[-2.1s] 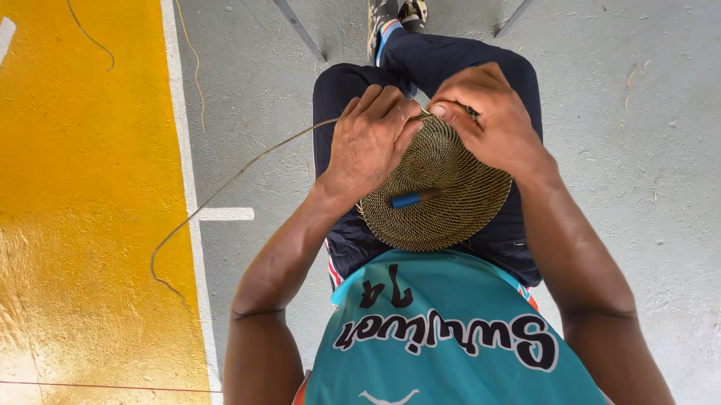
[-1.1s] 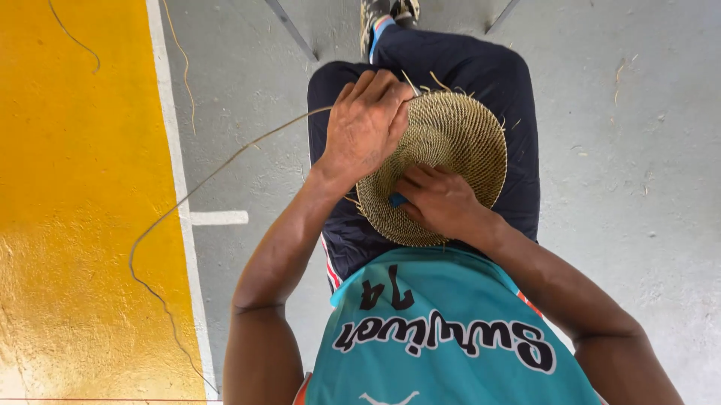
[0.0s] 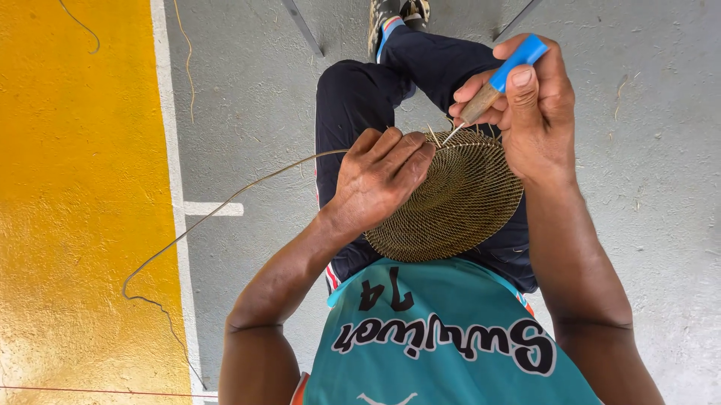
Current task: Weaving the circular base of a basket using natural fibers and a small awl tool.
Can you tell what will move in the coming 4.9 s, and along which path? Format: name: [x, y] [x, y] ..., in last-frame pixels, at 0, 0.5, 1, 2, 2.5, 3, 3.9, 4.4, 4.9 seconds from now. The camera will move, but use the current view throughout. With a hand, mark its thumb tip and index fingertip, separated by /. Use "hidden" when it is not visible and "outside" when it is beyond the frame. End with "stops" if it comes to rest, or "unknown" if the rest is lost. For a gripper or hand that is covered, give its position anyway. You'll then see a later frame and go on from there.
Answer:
round woven fiber basket: [444, 195] [444, 195] [443, 197] [444, 215] [454, 204] [451, 201] [450, 202] [413, 150] [369, 85]
blue-handled awl: [496, 87] [492, 85] [466, 76] [432, 87] [427, 78] [415, 77] [424, 73] hidden hidden
long brown fiber strand: [231, 198] [232, 196] [234, 194] [196, 199] [196, 188] [184, 189] [180, 216] [143, 186] [101, 151]
left hand: [428, 157]/[429, 147] [429, 157]/[429, 144] [428, 144]/[426, 134] [416, 138]/[416, 130] [415, 134]/[415, 127] [408, 129]/[408, 124] [414, 126]/[415, 121] unknown
right hand: [527, 67]/[506, 59] [521, 66]/[494, 58] [476, 55]/[460, 58] unknown

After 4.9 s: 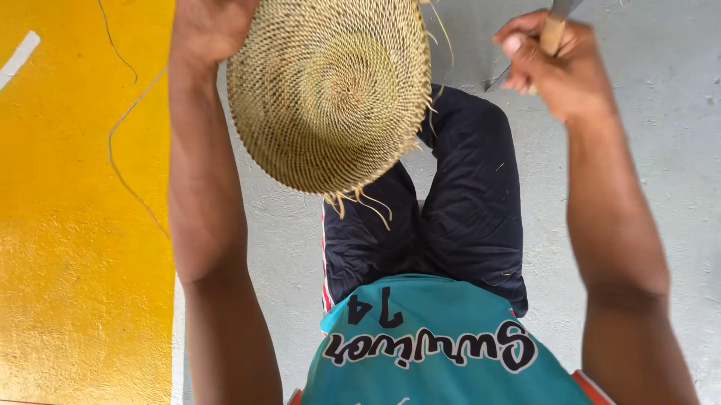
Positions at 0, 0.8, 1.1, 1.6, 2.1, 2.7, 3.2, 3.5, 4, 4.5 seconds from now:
round woven fiber basket: [331, 85] [368, 196] [381, 198] [358, 173] stops
blue-handled awl: hidden [336, 90] [333, 101] [302, 78] stops
small wooden-handled knife: [554, 27] [485, 102] [503, 98] [495, 114] [449, 127] [458, 183] [398, 145] [418, 139] [404, 123] [395, 132]
pale thin fiber strand: [442, 32] [450, 131] [467, 121] [459, 86] [442, 70] [344, 83] [333, 83] [390, 144] [392, 109] [391, 140]
long brown fiber strand: [113, 135] [202, 205] [219, 215] [189, 193] stops
left hand: [267, 1]/[259, 5] [341, 145]/[340, 140] [344, 152]/[342, 149] [458, 128]/[449, 121] [445, 122]/[433, 118] [380, 125]/[377, 126] [377, 125]/[379, 136] [371, 140]/[375, 123] [375, 127]/[383, 138] [372, 142]/[384, 158]
right hand: [508, 39]/[503, 36] [458, 106]/[455, 116] [477, 95]/[475, 104] [481, 122]/[480, 108] [446, 136]/[453, 143] [442, 187]/[464, 156] [383, 151]/[395, 150] [403, 157]/[407, 170] [420, 131]/[412, 126] [408, 137]/[405, 119]

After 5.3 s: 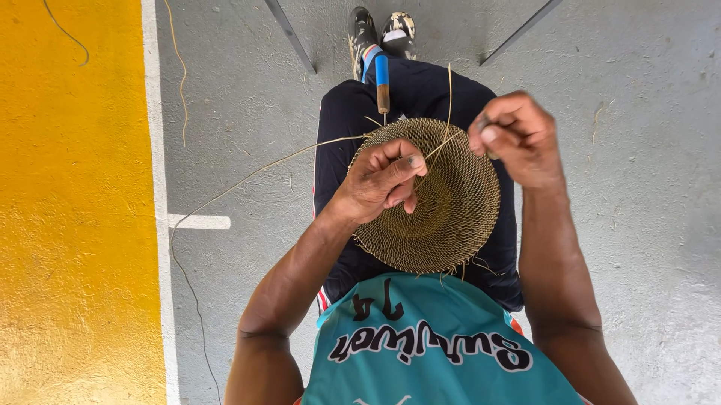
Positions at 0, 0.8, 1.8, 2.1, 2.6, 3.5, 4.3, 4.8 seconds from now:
round woven fiber basket: [425, 196] [425, 196] [425, 196] [425, 196] [420, 188] stops
blue-handled awl: [383, 85] [383, 85] [383, 85] [383, 85] [383, 85] [441, 81] [428, 213] [428, 213]
small wooden-handled knife: [484, 128] [455, 150] [427, 171] [418, 178] stops
pale thin fiber strand: [439, 147] [434, 156] [388, 268] [385, 271] [391, 256] [332, 174] [484, 66] [499, 75]
long brown fiber strand: [225, 191] [225, 191] [225, 191] [225, 191] [212, 199] [212, 134] [187, 103] [198, 125]
left hand: [413, 157]/[421, 172] [414, 160]/[421, 176] [408, 160]/[408, 165] [398, 152]/[400, 161] [376, 142]/[373, 129] [410, 110]/[408, 106] [421, 113]/[415, 108] [425, 124]/[419, 118]
right hand: [485, 127]/[486, 118] [462, 152]/[456, 139] [428, 142]/[423, 110] [451, 116]/[446, 101] [454, 97]/[449, 98] [455, 44]/[454, 49] [466, 91]/[467, 89] [446, 102]/[451, 99]

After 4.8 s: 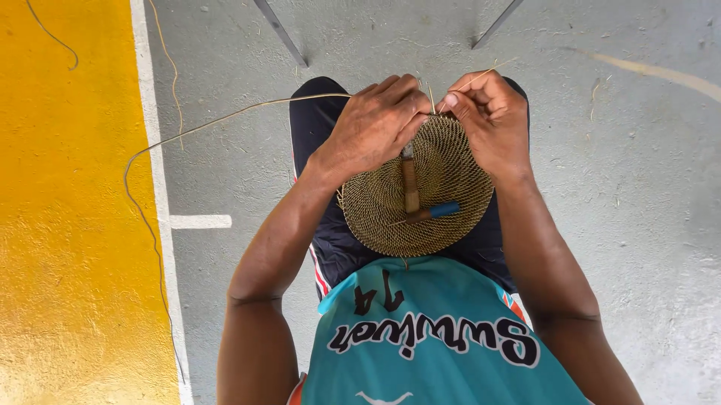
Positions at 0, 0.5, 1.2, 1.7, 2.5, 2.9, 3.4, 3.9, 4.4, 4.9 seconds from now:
round woven fiber basket: [417, 185] [421, 184] [418, 181] [424, 181] [426, 176] [426, 183] [426, 181] [434, 179] [430, 187] [425, 188]
pale thin fiber strand: [501, 64] [556, 51] [577, 187] [490, 229] [484, 220] [488, 229] [455, 212] [560, 190] [558, 218] [521, 256]
long brown fiber strand: [191, 132] [198, 126] [232, 220] [217, 202] [273, 209] [274, 226] [275, 218] [275, 231] [265, 226] [258, 219]
left hand: [425, 119]/[419, 113] [426, 119]/[421, 111] [408, 122]/[385, 106] [409, 125]/[396, 109] [418, 133]/[399, 131] [413, 136]/[391, 142] [419, 133]/[398, 133] [402, 126]/[388, 129] [429, 131]/[418, 119] [432, 131]/[414, 122]
right hand: [447, 95]/[451, 91] [446, 100]/[443, 102] [443, 123]/[450, 117] [436, 125]/[447, 116] [439, 114]/[457, 115] [435, 116]/[455, 113] [426, 125]/[443, 117] [457, 133]/[482, 103] [462, 143]/[474, 124] [451, 138]/[453, 131]

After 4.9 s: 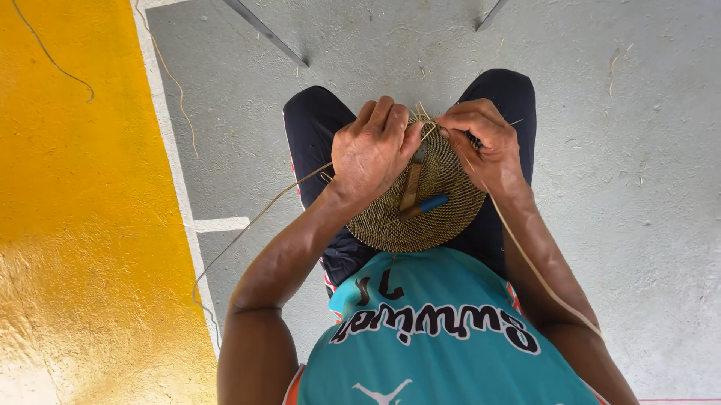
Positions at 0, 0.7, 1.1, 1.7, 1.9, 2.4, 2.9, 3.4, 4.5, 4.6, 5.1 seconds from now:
pale thin fiber strand: [518, 247] [556, 209] [537, 207] [540, 139] [545, 124] [508, 89] [494, 84] [496, 60] [527, 162] [554, 182] [513, 220]
long brown fiber strand: [248, 227] [261, 174] [238, 197] [244, 212] [245, 213] [229, 211] [255, 212] [248, 217] [245, 211] stops
left hand: [418, 124]/[398, 117] [411, 117]/[401, 115] [407, 120]/[410, 111] [400, 118]/[404, 107] [402, 124]/[405, 111] [400, 119]/[386, 116] [407, 121]/[405, 114] [408, 122]/[406, 116] [414, 115]/[405, 113] [416, 115]/[407, 114] [409, 123]/[419, 111]
right hand: [439, 129]/[439, 122] [449, 109]/[440, 99] [426, 113]/[430, 107] [467, 112]/[471, 104] [438, 124]/[443, 112] [428, 129]/[422, 123] [427, 132]/[440, 116] [438, 119]/[437, 116] outside/[658, 226] outside/[670, 237] [683, 99]/[652, 80]

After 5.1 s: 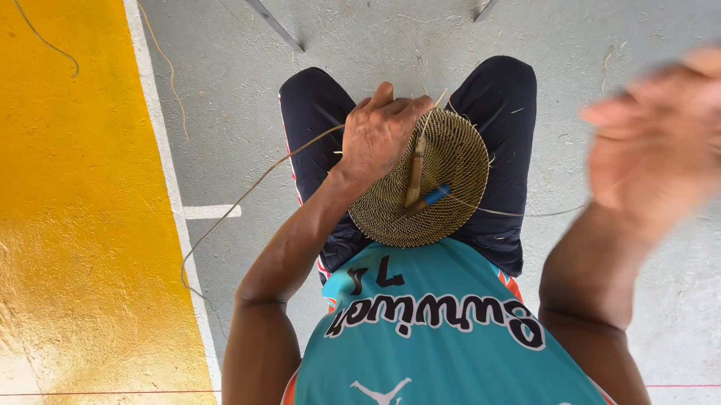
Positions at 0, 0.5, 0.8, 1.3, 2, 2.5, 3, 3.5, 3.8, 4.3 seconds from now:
pale thin fiber strand: [518, 215] [508, 141] [510, 128] [510, 113] [508, 107] [490, 108] [498, 106] [498, 94] [471, 41] [429, 49]
right hand: [707, 95]/[675, 74] [443, 90]/[446, 90] [439, 92]/[440, 96] [438, 87]/[445, 94] [432, 96]/[439, 102] [436, 99]/[438, 103] [447, 117]/[449, 108] [427, 130]/[440, 116] [442, 88]/[441, 88] [428, 113]/[431, 103]

